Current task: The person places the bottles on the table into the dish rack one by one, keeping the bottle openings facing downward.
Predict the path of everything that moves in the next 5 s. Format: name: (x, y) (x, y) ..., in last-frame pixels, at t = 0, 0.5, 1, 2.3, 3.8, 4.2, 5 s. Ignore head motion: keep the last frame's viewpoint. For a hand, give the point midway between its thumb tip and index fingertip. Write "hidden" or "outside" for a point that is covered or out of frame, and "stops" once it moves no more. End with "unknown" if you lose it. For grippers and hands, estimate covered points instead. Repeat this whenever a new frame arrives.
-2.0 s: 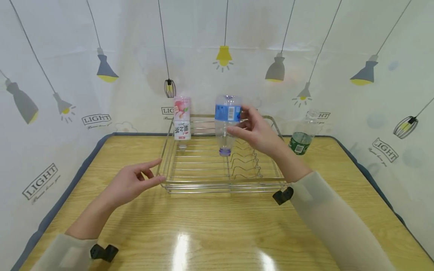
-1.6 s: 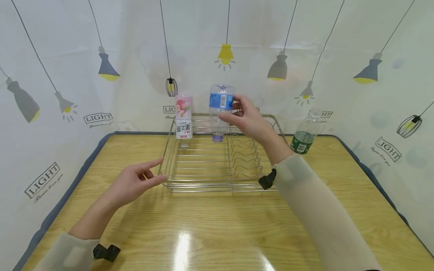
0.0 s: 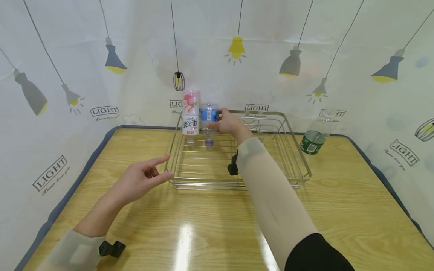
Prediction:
right hand: (213, 119) (214, 121) (230, 112) (263, 147) (327, 131) (317, 133) (314, 136)

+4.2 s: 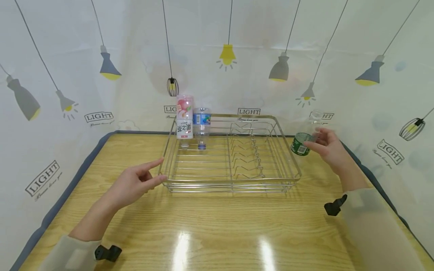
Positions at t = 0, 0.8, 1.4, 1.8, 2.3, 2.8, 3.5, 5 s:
tall clear bottle with green label: (303, 142) (304, 141) (313, 131) (317, 122) (299, 128) (277, 138) (243, 155) (231, 149)
left hand: (169, 167) (168, 167) (168, 167) (168, 167) (169, 166) (177, 160) (226, 142) (208, 146)
right hand: (306, 134) (303, 137) (310, 127) (312, 120) (297, 124) (275, 133) (243, 151) (252, 152)

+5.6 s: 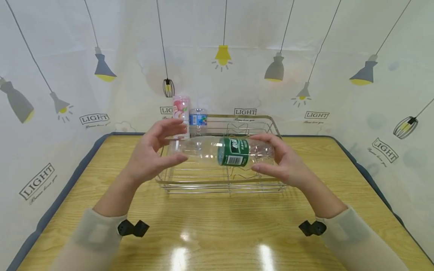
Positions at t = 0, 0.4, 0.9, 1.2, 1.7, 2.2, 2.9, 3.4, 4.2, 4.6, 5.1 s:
tall clear bottle with green label: (229, 151) (224, 156) (225, 151) (229, 148) (234, 145) (234, 146) (234, 146) (239, 143) (241, 136) (239, 126) (230, 104)
left hand: (189, 140) (208, 156) (209, 156) (213, 156) (223, 159) (226, 162) (227, 165) (202, 158) (165, 169) stops
right hand: (251, 152) (247, 154) (251, 146) (250, 143) (241, 142) (237, 143) (236, 146) (239, 142) (243, 136) (241, 126) (233, 104)

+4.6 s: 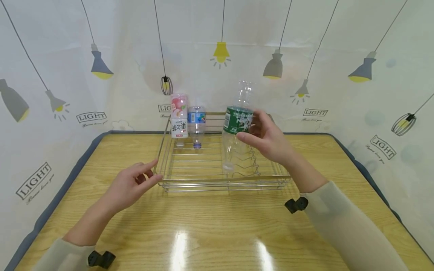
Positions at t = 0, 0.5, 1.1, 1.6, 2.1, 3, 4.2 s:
tall clear bottle with green label: (237, 124) (229, 102) (220, 96) (217, 107) (216, 114) stops
right hand: (240, 124) (231, 102) (223, 96) (220, 108) (219, 112) (217, 114) (229, 104)

